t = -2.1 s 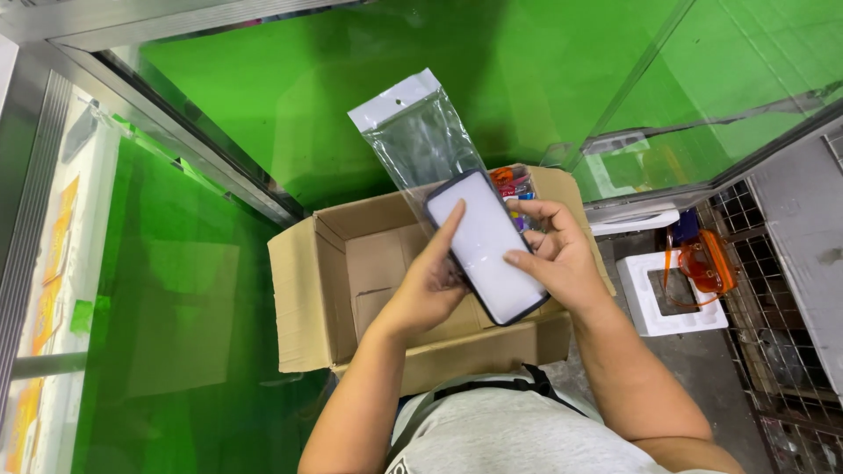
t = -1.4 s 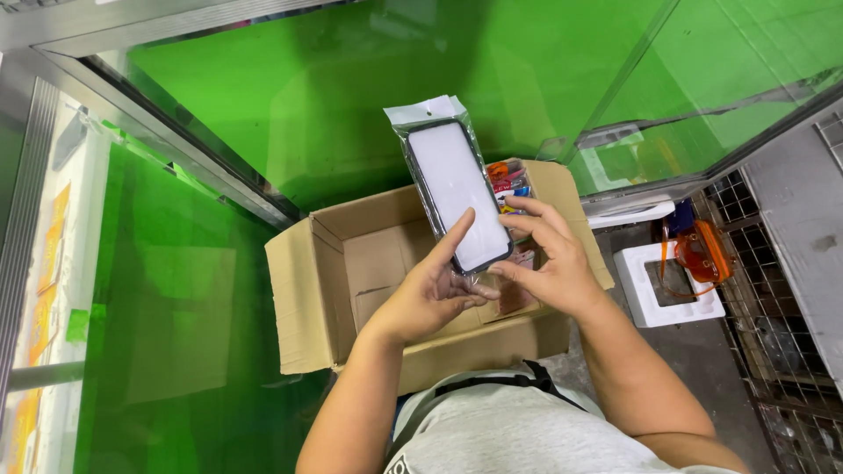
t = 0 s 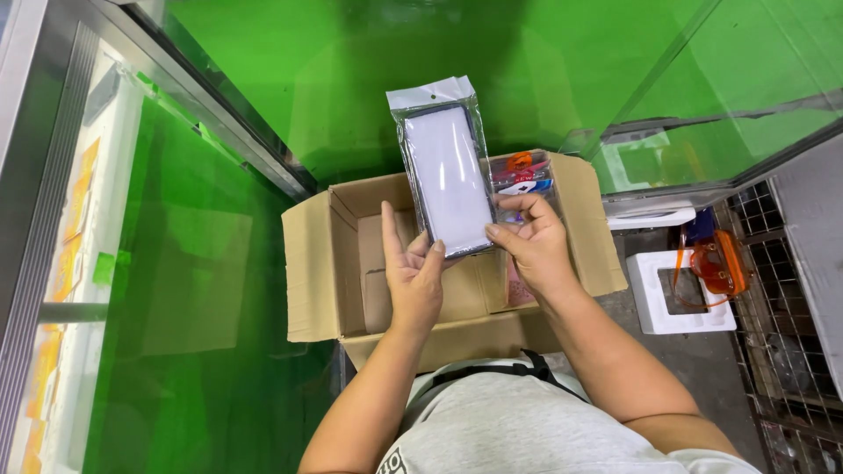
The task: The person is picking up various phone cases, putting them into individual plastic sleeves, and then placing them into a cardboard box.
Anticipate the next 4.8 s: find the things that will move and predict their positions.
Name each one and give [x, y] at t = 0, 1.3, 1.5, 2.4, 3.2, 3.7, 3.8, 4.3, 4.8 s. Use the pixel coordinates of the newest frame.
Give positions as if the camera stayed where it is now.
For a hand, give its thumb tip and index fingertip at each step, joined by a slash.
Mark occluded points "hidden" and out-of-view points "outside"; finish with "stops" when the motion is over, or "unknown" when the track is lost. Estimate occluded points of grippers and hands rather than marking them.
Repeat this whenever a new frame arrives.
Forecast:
black phone case: [448, 180] [494, 207] [516, 239] [527, 283] [532, 282] [530, 276] stops
clear plastic sleeve with white header: [444, 169] [492, 190] [521, 227] [529, 270] [533, 270] [549, 257] stops
translucent white phone case: hidden hidden hidden hidden hidden outside outside outside [461, 88]
clear plastic sleeve with white header: hidden hidden hidden hidden hidden outside outside outside [457, 80]
white insert card: hidden hidden hidden hidden hidden outside outside outside [461, 88]
left hand: [442, 243]/[387, 204] [482, 260]/[475, 244] [493, 280]/[487, 267] [518, 296]/[504, 266] [513, 279]/[504, 249] [456, 47]/[488, 54] outside outside [459, 136]/[451, 88]
right hand: [493, 229]/[504, 205] [516, 246]/[513, 219] [547, 233]/[566, 170] [543, 278]/[545, 269] [528, 320]/[527, 312] [520, 39]/outside outside outside [477, 181]/[504, 113]

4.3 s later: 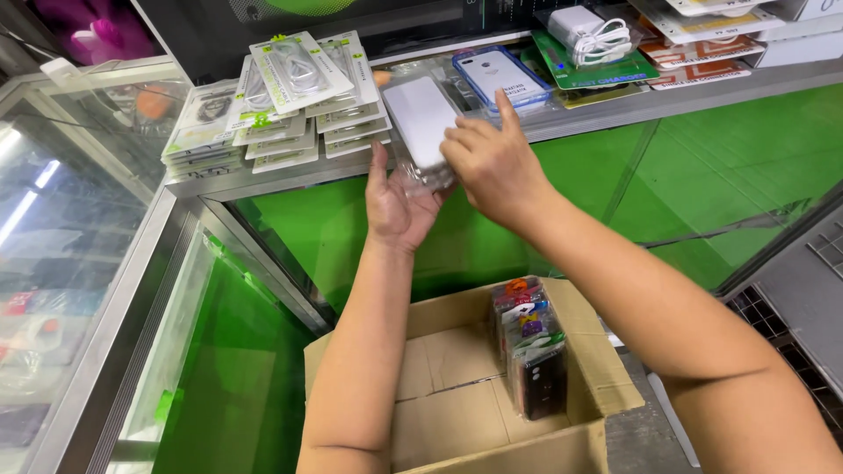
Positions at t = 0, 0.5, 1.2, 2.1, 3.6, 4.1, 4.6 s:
translucent white phone case: [424, 121] [448, 252] [491, 342] [414, 352] [427, 351] [441, 352] [528, 341]
clear plastic sleeve with white header: [424, 132] [444, 249] [438, 381] [451, 416] [451, 416] [451, 416] [451, 386]
white insert card: [424, 121] [448, 252] [491, 342] [471, 332] [427, 351] [441, 352] [528, 341]
left hand: [374, 146]/[433, 134] [453, 281]/[443, 247] [426, 390]/[434, 388] [419, 354]/[429, 329] [434, 384]/[417, 356] [432, 375]/[423, 347] [439, 382]/[425, 397]
right hand: [465, 164]/[451, 151] [469, 316]/[483, 265] [514, 355]/[516, 341] [505, 352]/[504, 336] [445, 402]/[435, 387] [469, 369]/[466, 340] [543, 363]/[543, 349]

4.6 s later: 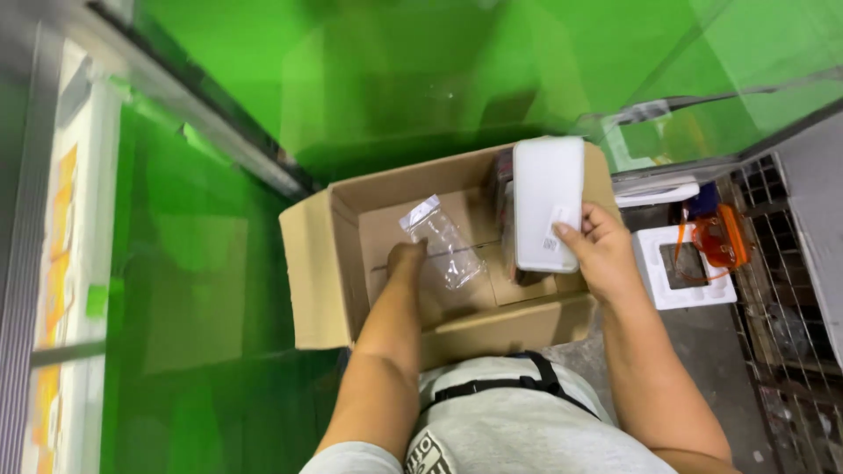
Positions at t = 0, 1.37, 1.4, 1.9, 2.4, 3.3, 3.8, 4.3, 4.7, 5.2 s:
translucent white phone case: [548, 204] [475, 198] [481, 196] [508, 268] [501, 237] [481, 236] [463, 216] [469, 201] [471, 198] [464, 186]
clear plastic sleeve with white header: [441, 244] [426, 129] [422, 127] [377, 148] [367, 163] [411, 177] [424, 186] [468, 213] [469, 201] [463, 184]
white insert card: [548, 204] [475, 198] [481, 196] [508, 268] [501, 237] [481, 236] [463, 216] [469, 201] [471, 198] [464, 186]
left hand: [426, 239]/[412, 252] [456, 253]/[436, 202] [452, 249]/[436, 202] [425, 227]/[427, 215] [440, 246]/[424, 197] [482, 268]/[430, 194] [476, 277]/[390, 193] [469, 311]/[430, 199] [465, 270]/[457, 222] [446, 247]/[434, 241]
right hand: [556, 227]/[557, 211] [499, 213]/[497, 209] [503, 213]/[501, 206] [539, 274]/[531, 263] [528, 255]/[522, 242] [511, 255]/[516, 194] [513, 285]/[509, 195] [518, 292]/[507, 218] [505, 262]/[496, 224] [500, 239]/[503, 226]

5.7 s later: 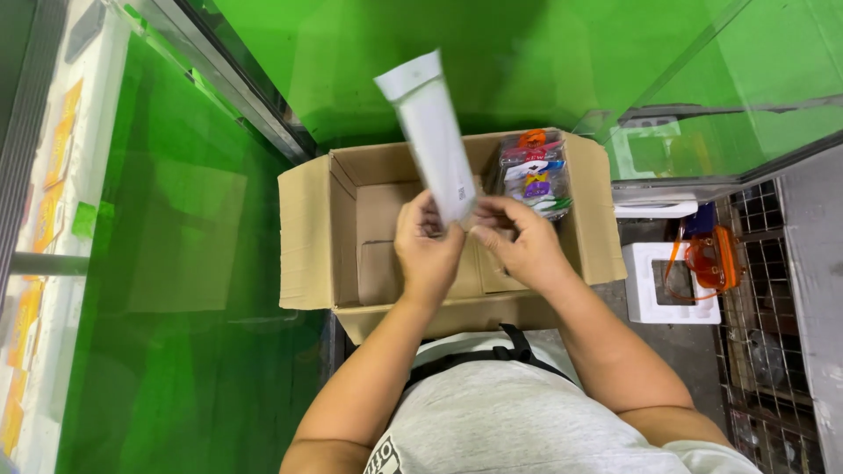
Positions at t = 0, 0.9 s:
translucent white phone case: [437, 151] [491, 203]
clear plastic sleeve with white header: [432, 138] [494, 192]
white insert card: [437, 151] [491, 203]
left hand: [461, 223]/[443, 193] [469, 246]/[464, 233]
right hand: [478, 226]/[484, 202] [508, 226]/[509, 196]

